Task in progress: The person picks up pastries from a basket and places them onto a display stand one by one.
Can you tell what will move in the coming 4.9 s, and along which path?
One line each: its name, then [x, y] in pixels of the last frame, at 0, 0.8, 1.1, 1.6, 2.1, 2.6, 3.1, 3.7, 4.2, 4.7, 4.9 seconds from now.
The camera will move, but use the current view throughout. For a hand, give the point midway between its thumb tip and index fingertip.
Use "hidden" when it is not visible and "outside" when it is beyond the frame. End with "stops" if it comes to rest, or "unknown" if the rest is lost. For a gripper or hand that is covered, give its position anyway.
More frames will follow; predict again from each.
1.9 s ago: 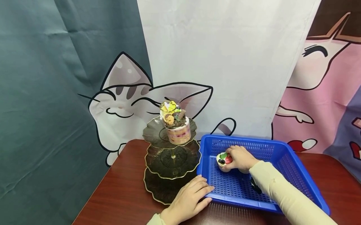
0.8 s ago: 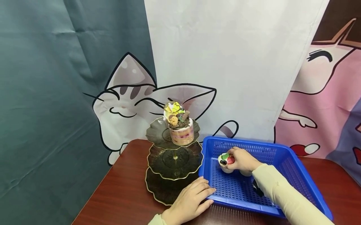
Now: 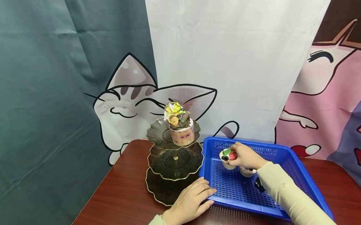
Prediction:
cream cupcake with strawberry slice, leaf and blueberry: [228, 157] [228, 155] [227, 151] [223, 149] [217, 149] [207, 150] [200, 153] [186, 157] [180, 160] [174, 161] [173, 160]
right hand: [229, 158] [229, 155] [228, 152] [223, 149] [217, 148] [206, 150] [199, 152] [183, 156] [177, 159] [172, 160] [171, 160]

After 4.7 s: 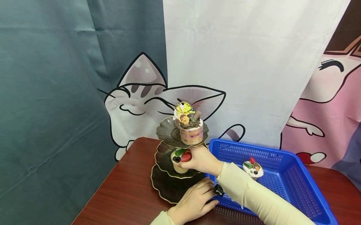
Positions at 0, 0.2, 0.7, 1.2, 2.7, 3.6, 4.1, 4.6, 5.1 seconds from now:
right hand: [179, 158] [179, 159] [178, 157] [178, 156] [188, 158] [207, 152] [216, 151] [226, 151] [235, 154]

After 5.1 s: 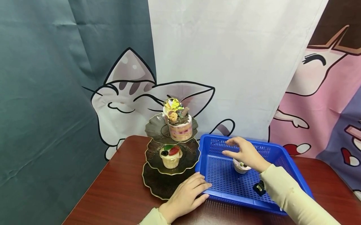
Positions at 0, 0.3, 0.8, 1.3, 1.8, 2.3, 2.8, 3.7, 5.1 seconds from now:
pink-white frosted cupcake with mixed fruit: [241, 165] [241, 165] [241, 165] [241, 165] [241, 165] [244, 161] [244, 162] [244, 162] [243, 155]
right hand: [224, 149] [229, 151] [236, 154] [240, 155] [243, 160] [243, 163] [243, 164] [243, 164] [240, 156]

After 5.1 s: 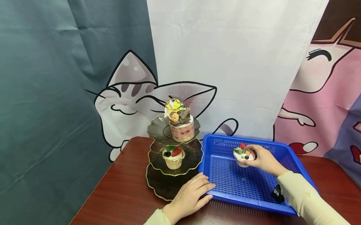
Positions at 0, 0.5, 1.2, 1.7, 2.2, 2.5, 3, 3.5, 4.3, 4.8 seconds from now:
pink-white frosted cupcake with mixed fruit: [244, 156] [241, 155] [236, 151] [228, 149] [221, 146] [216, 144] [207, 142] [198, 142] [192, 143] [190, 144]
right hand: [244, 156] [242, 155] [236, 151] [229, 149] [222, 146] [216, 144] [207, 141] [197, 139] [188, 142] [184, 143]

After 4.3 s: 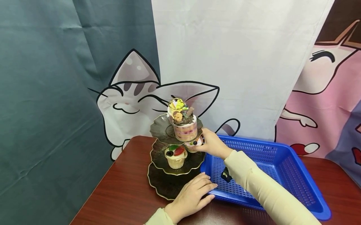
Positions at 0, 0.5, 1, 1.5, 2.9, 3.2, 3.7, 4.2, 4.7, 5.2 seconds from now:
right hand: [191, 142] [186, 143] [186, 144] [187, 144] [195, 145] [199, 142] [205, 142] [212, 145] [221, 152] [231, 159]

